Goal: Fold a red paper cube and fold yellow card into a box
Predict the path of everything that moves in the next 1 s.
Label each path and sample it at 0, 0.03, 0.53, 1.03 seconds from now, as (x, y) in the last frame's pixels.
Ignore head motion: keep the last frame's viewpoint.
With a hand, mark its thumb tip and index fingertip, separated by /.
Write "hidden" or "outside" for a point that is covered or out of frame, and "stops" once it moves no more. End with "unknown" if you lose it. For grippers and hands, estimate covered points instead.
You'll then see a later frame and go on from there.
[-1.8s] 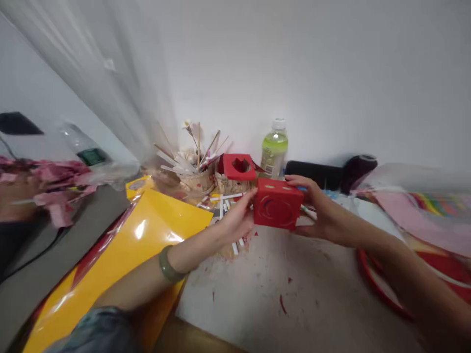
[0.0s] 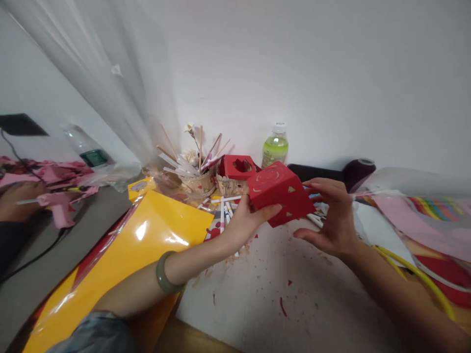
red paper cube with cutouts: (280, 193) (278, 194) (291, 190) (285, 195)
left hand: (283, 202)/(272, 184) (281, 200)/(271, 185) (291, 231)/(272, 197) (290, 223)/(264, 177)
right hand: (292, 232)/(311, 184) (289, 232)/(312, 184) (289, 212)/(312, 168) (281, 220)/(304, 170)

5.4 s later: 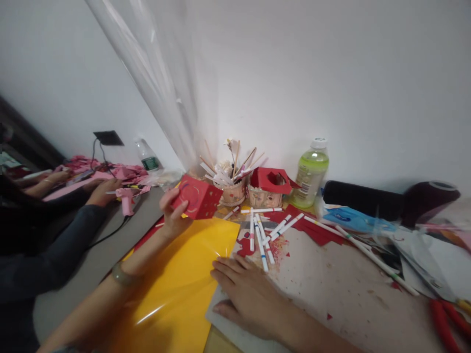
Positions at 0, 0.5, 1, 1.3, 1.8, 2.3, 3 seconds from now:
red paper cube with cutouts: (197, 198) (183, 190) (171, 181) (176, 182) (177, 183) (177, 183) hidden
yellow card sheet: (180, 284) (180, 284) (180, 284) (180, 284) (180, 284) (170, 292) (131, 303)
clear plastic sleeve: (175, 289) (175, 289) (175, 289) (175, 289) (175, 289) (164, 296) (173, 247)
left hand: (194, 206)/(179, 195) (195, 202)/(172, 188) (185, 187)/(152, 184) (192, 192)/(161, 186) (177, 204)/(162, 200) (187, 220)/(182, 214) (158, 186)/(159, 187)
right hand: (211, 310)/(207, 273) (211, 310)/(208, 274) (212, 309)/(208, 275) (212, 309)/(208, 275) (211, 310)/(208, 275) (212, 311)/(207, 270) (256, 241)/(247, 235)

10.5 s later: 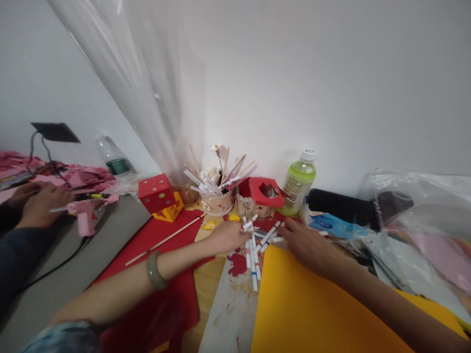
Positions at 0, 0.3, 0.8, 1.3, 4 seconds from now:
bunch of white markers: (256, 247) (258, 249) (249, 252) (258, 232) (303, 232)
left hand: (249, 233)/(240, 238) (259, 238)/(252, 233) (263, 251)/(255, 244) (266, 227)/(267, 229) (303, 261)/(306, 244)
right hand: (293, 238)/(280, 235) (271, 241)/(265, 243) (303, 224)/(301, 219) (332, 241)/(333, 240) (286, 226)/(288, 231)

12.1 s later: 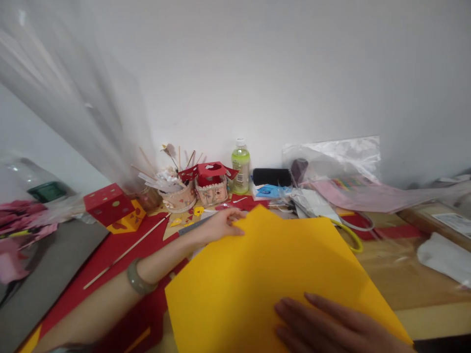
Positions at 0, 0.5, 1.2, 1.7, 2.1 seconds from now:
yellow card sheet: (276, 279) (288, 286) (286, 291) stops
clear plastic sleeve: (335, 169) (334, 171) (299, 170) (311, 157) (290, 157)
left hand: (244, 231)/(243, 218) (216, 227)/(215, 220) (292, 198)/(285, 181) (262, 184)/(260, 189) (262, 181)/(260, 184)

